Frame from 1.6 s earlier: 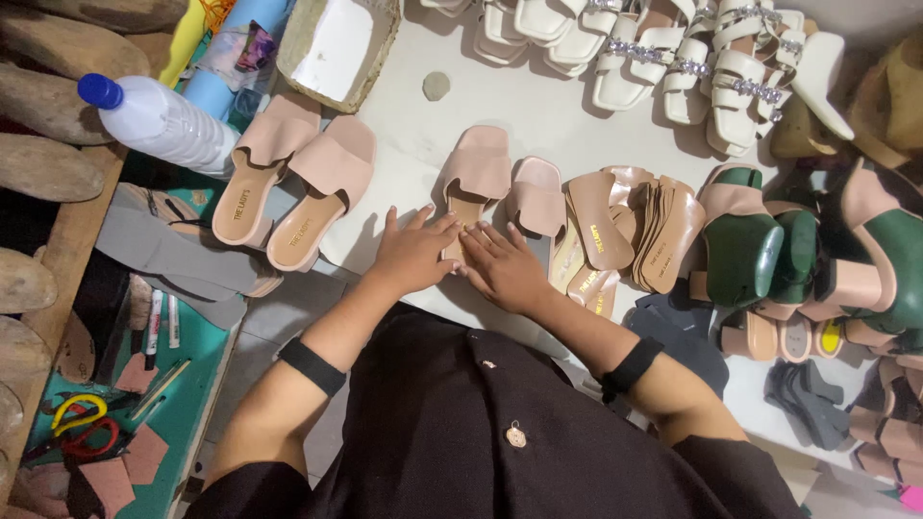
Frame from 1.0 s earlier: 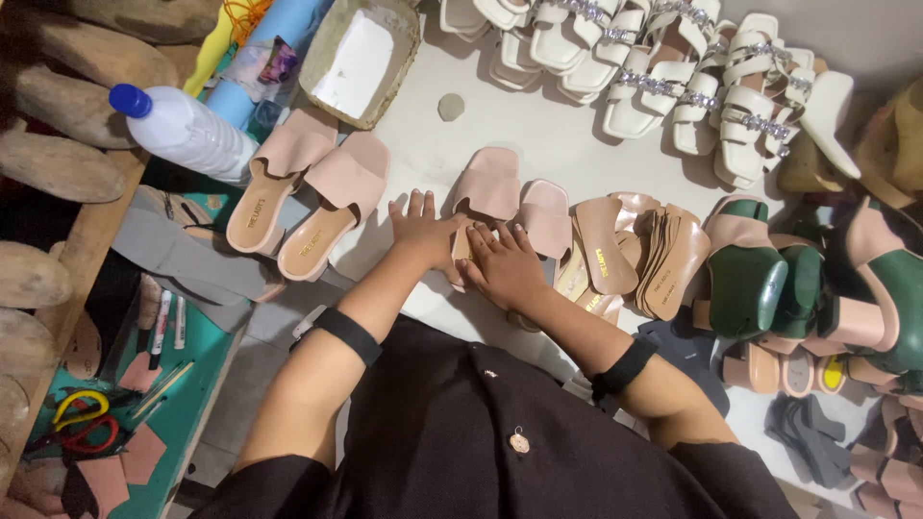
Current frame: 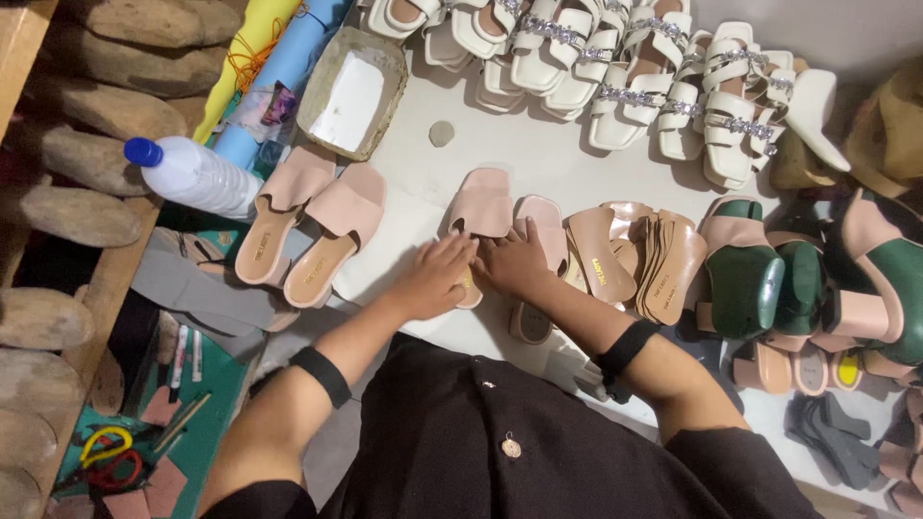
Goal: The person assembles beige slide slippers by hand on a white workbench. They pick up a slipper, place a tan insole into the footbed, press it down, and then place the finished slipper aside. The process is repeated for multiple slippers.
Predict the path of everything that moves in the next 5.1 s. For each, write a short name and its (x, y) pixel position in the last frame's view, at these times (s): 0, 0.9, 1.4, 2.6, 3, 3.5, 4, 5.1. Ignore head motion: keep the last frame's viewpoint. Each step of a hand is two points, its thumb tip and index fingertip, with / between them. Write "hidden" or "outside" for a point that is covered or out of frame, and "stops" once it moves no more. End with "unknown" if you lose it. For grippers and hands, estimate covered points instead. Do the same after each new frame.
left hand: (460, 297)/(473, 247) (476, 297)/(474, 233) (475, 303)/(472, 232) (456, 289)/(465, 256) (458, 287)/(461, 263) (446, 304)/(455, 284) (452, 290)/(453, 273) (456, 258)/(456, 244)
right hand: (471, 260)/(482, 231) (476, 253)/(485, 228) (474, 256)/(480, 226) (463, 303)/(473, 247) (466, 302)/(467, 284) (464, 312)/(464, 286) (467, 290)/(459, 270) (466, 252)/(474, 223)

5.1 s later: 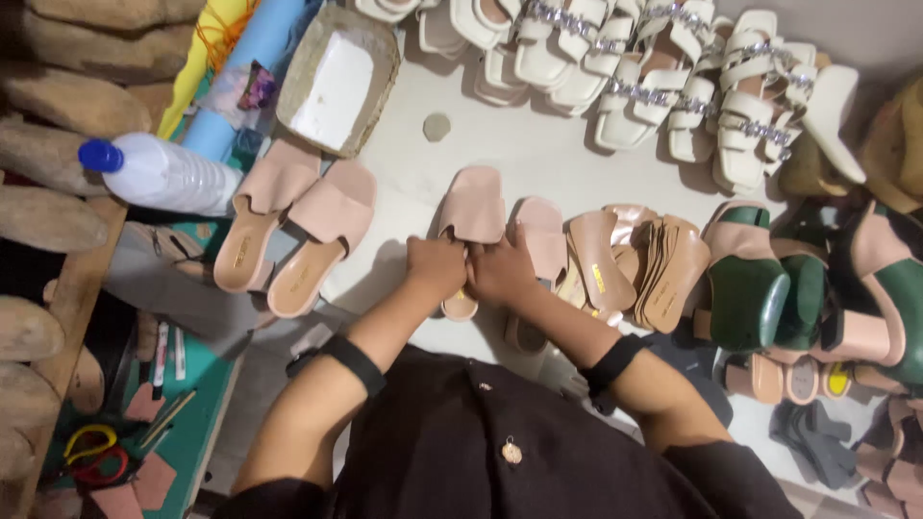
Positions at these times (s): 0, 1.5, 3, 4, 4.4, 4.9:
beige slide slipper: (467, 236) (464, 228) (216, 198) (243, 185) (245, 197) (232, 182)
left hand: (456, 264)/(455, 247) (476, 300)/(458, 247) (194, 279)/(134, 213) (208, 271)/(193, 225) (209, 268)/(206, 237) (213, 257)/(196, 207)
right hand: (468, 261)/(476, 229) (506, 304)/(487, 273) (504, 315)/(511, 282) (520, 319)/(530, 286) (519, 321)/(528, 287) (507, 316)/(514, 284)

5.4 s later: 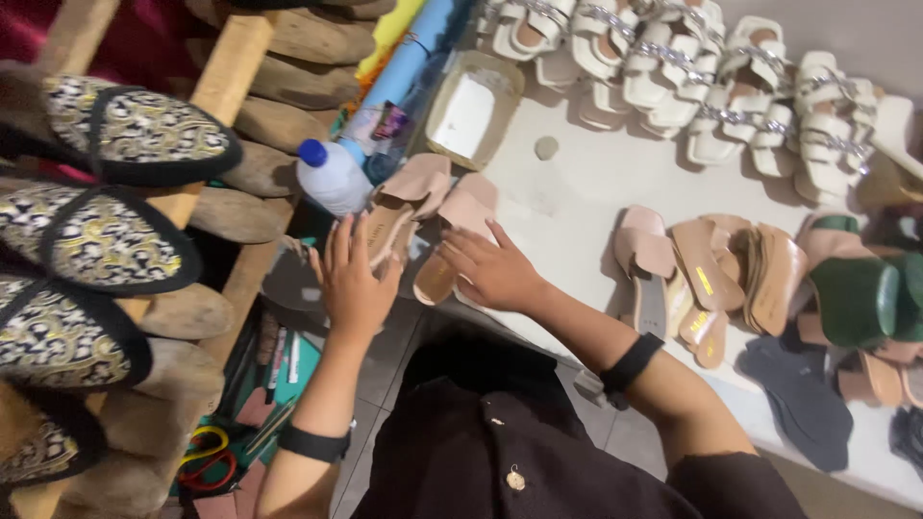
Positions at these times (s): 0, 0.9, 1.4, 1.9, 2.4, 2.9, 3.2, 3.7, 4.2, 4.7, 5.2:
beige slide slipper: (398, 211) (411, 212) (422, 222) stops
tan insole: hidden hidden hidden hidden (847, 305) (853, 304) (844, 304) (842, 299) (865, 296) (854, 301) (847, 298)
left hand: (395, 258)/(364, 216) (389, 271)/(382, 240) (422, 272)/(410, 234) (606, 300)/(619, 277) (761, 327)/(769, 304) (774, 334)/(794, 299) (779, 329)/(807, 301) (764, 341)/(796, 324) (797, 347)/(795, 330) (850, 335)/(818, 332) (820, 329)/(804, 329)
right hand: (462, 288)/(438, 249) (447, 236)/(432, 192) (499, 263)/(482, 211) (676, 288)/(687, 245) (833, 335)/(851, 322) (816, 337)/(829, 339) (809, 336)/(819, 343) (830, 339)/(832, 337) (879, 332)/(871, 335) (860, 335)/(847, 339) (849, 334)/(838, 334)

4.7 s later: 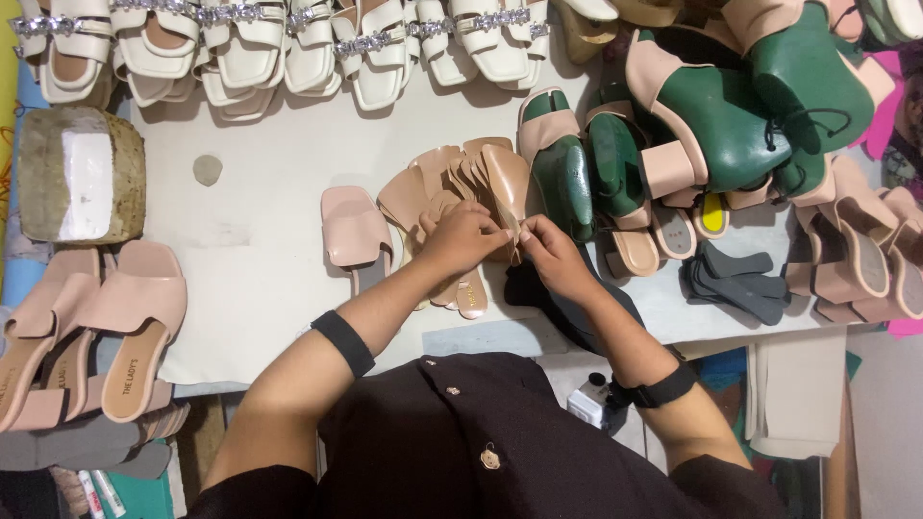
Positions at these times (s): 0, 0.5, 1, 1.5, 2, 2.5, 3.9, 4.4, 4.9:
tan insole: (506, 195) (502, 193) (514, 202) (544, 191) (524, 218) (478, 192) (395, 254) (356, 289) (348, 263)
tan insole: hidden hidden hidden hidden (545, 183) (550, 195) (513, 147) stops
left hand: (511, 235)/(497, 240) (496, 236)/(489, 241) (459, 241)/(455, 245) (450, 258)/(446, 259) (541, 274)/(516, 194) (447, 181)/(449, 175) (403, 261)/(424, 262) (366, 303)/(373, 288) (302, 276)/(281, 226)
right hand: (523, 230)/(519, 236) (510, 235)/(507, 236) (537, 237)/(544, 232) (593, 195)/(605, 186) (573, 198)/(569, 202) (574, 207)/(570, 213) (426, 354)/(424, 341) (375, 251)/(375, 238) (362, 214)/(359, 204)

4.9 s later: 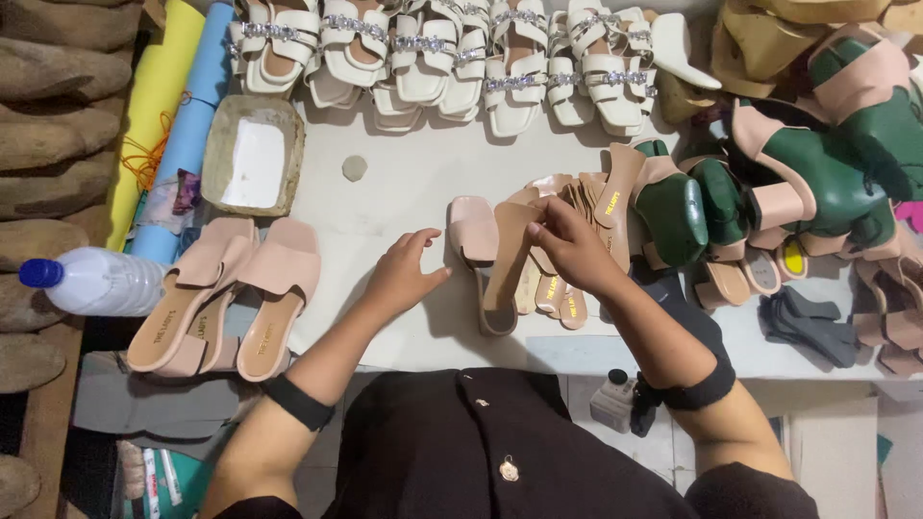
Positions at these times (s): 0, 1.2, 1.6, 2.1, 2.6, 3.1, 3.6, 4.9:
tan insole: (506, 265) (477, 251) (476, 252) stops
left hand: (447, 276)/(434, 230) (437, 238)/(445, 205) (462, 297)/(471, 281) (458, 304)/(475, 290) (463, 308)/(477, 294) (454, 315)/(473, 297) (464, 314)/(471, 297) (471, 307)/(473, 293)
right hand: (531, 223)/(526, 215) (490, 220)/(486, 217) (485, 223)/(482, 219) (483, 226)/(483, 219) stops

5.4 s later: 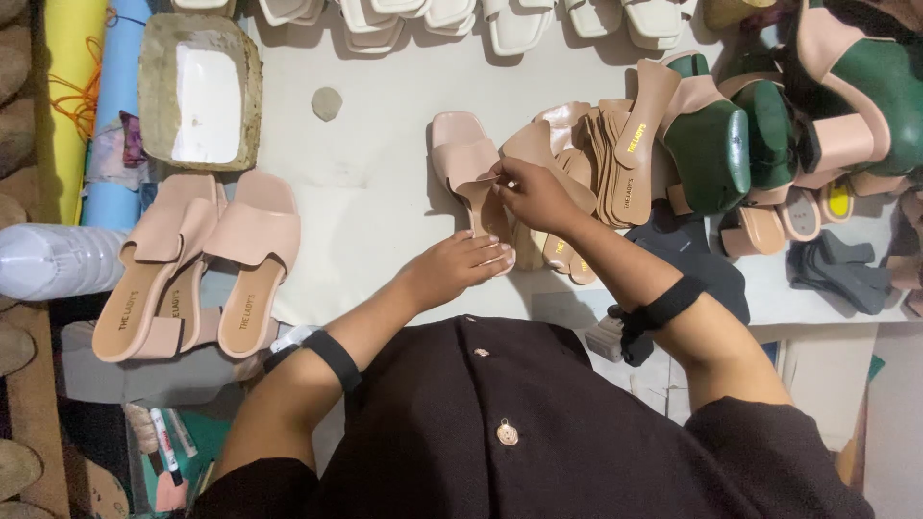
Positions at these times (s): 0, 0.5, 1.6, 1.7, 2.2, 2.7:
left hand: (489, 274)/(512, 259) (493, 277)/(507, 269) (489, 279)/(499, 273) (490, 278)/(503, 273) (497, 273)/(510, 247) (495, 273)/(506, 239)
right hand: (499, 188)/(494, 178) (498, 209)/(498, 198) (498, 186)/(495, 178) stops

